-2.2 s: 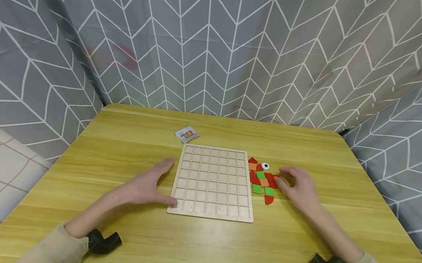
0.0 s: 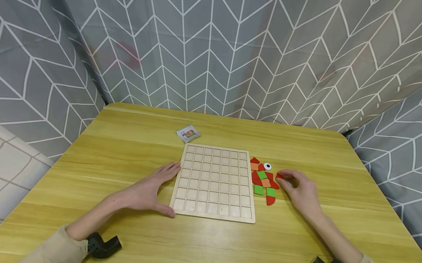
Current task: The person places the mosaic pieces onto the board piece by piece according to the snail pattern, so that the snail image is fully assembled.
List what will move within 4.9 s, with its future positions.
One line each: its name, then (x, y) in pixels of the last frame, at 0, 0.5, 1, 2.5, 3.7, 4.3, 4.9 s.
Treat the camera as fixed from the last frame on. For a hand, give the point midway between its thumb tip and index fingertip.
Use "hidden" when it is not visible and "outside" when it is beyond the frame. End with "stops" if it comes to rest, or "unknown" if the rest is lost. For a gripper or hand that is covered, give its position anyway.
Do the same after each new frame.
red quarter-circle mosaic piece: (279, 176) (277, 175) (265, 172) (236, 169) stops
right hand: (279, 179) (277, 177) (263, 175) (233, 171) (232, 172) (236, 170) (268, 171)

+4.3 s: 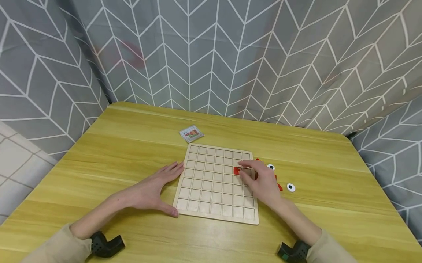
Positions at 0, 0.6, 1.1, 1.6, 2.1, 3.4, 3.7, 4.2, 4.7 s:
red quarter-circle mosaic piece: (273, 177) (273, 177) (273, 177) (273, 177) (273, 176) (275, 176) (275, 175) (263, 176) (246, 178)
right hand: (239, 170) (271, 172) (275, 177) (274, 177) (274, 176) (273, 177) (274, 176) (260, 178) (244, 180)

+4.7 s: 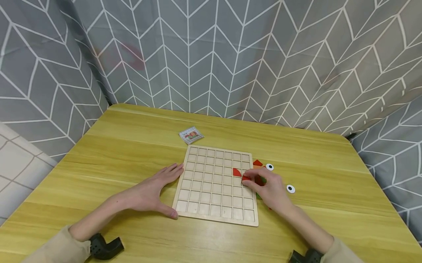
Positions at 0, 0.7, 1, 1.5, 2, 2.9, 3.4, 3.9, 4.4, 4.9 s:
red quarter-circle mosaic piece: (246, 179) (239, 180) stops
right hand: (244, 181) (236, 183) (235, 182) (238, 180) (238, 179) (257, 174) (261, 170) stops

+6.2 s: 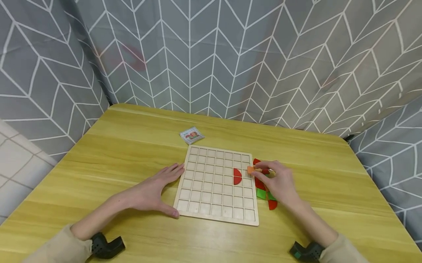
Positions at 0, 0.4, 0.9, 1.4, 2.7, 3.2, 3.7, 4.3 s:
orange square mosaic piece: (251, 170) (240, 171) (231, 171) stops
right hand: (254, 172) (241, 174) (231, 172) (229, 172) (242, 172) (273, 186) (272, 189) (272, 190)

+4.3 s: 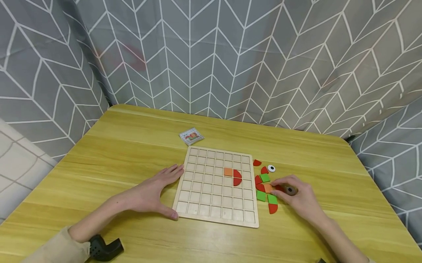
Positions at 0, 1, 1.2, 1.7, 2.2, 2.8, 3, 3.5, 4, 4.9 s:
orange square mosaic piece: (268, 188) (268, 185) (263, 184) (248, 183) (239, 180) (232, 180) (230, 180) stops
right hand: (272, 191) (271, 188) (266, 187) (250, 186) (241, 183) (234, 183) (232, 183) (230, 184) (230, 183) (260, 176)

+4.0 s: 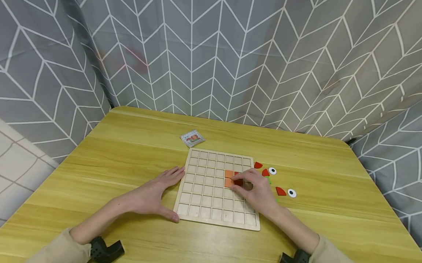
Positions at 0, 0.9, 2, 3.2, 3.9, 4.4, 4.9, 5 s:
red quarter-circle mosaic piece: (281, 191) hidden (279, 188) (278, 185) (246, 179) (227, 175) (220, 173) (220, 173)
right hand: (231, 186) (261, 179) (278, 192) (282, 188) (248, 181) (227, 176) (220, 174) (220, 174)

